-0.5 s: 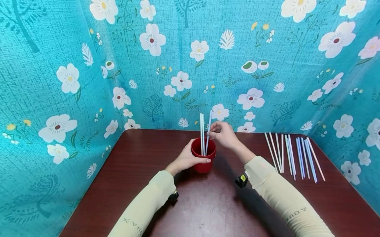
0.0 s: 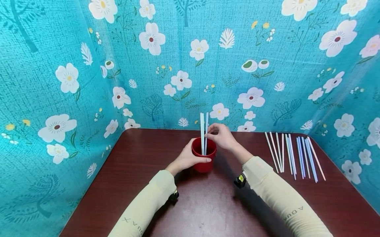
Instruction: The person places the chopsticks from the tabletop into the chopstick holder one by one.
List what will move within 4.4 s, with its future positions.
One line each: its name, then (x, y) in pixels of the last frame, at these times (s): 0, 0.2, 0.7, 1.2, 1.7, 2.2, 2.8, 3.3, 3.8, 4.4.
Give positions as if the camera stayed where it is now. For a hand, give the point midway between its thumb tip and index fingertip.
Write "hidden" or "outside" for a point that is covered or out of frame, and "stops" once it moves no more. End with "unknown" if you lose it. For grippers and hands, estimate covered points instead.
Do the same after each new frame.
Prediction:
right hand: (210, 134) (209, 134) (209, 134) (221, 130) (240, 129) (259, 134) (269, 140) (271, 142) (273, 144) (270, 146)

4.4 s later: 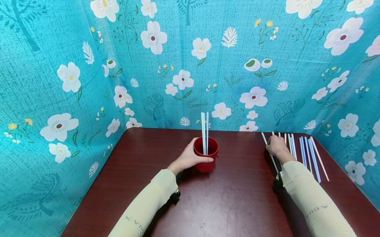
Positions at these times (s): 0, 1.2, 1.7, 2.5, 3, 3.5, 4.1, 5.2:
pale green chopstick: (271, 153) (264, 156) (263, 159) (261, 157) (254, 155) (249, 147) (243, 136) (235, 117)
right hand: (273, 146) (267, 146) (265, 150) (263, 149) (256, 147) (253, 140) (248, 128) (240, 110)

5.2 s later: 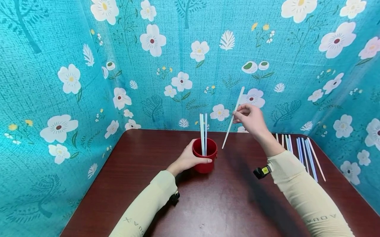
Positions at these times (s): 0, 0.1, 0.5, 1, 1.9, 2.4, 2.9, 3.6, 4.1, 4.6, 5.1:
pale green chopstick: (233, 118) (232, 116) (228, 117) (223, 125) (217, 129) (214, 131) (213, 132) (210, 133) (208, 134) stops
right hand: (238, 111) (237, 110) (232, 112) (227, 120) (221, 126) (218, 128) (217, 129) (213, 132) (211, 135) (209, 135) (213, 132)

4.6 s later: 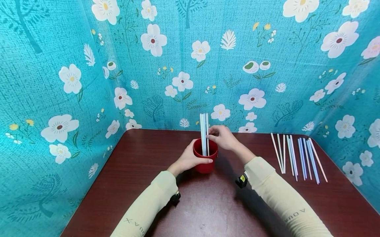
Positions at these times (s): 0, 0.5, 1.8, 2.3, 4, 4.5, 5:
right hand: (210, 136) (214, 133) (255, 129) (265, 134) (275, 149) (275, 147) unknown

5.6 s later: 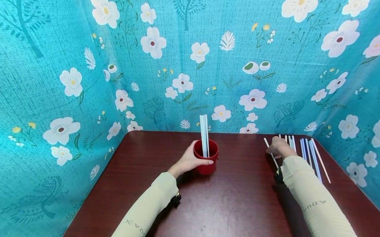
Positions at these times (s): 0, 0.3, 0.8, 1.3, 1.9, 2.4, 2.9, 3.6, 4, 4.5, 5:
pale pink chopstick: (273, 157) (273, 159) (273, 158) (271, 158) (262, 154) (254, 151) (249, 145) (242, 129) (238, 122) (233, 115) (226, 122)
right hand: (275, 150) (274, 150) (274, 151) (272, 150) (262, 146) (256, 141) (251, 136) (248, 121) (244, 113) (239, 109) (232, 115)

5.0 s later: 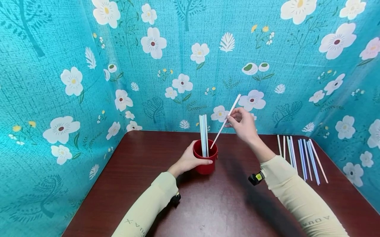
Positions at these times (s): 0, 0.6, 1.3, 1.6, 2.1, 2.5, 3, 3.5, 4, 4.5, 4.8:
pale pink chopstick: (226, 122) (221, 127) (218, 130) (216, 132) (212, 134) (210, 136) stops
right hand: (232, 115) (227, 121) (223, 124) (220, 127) (215, 131) (213, 135) (211, 135) (228, 129) (248, 130) (266, 134) (275, 139)

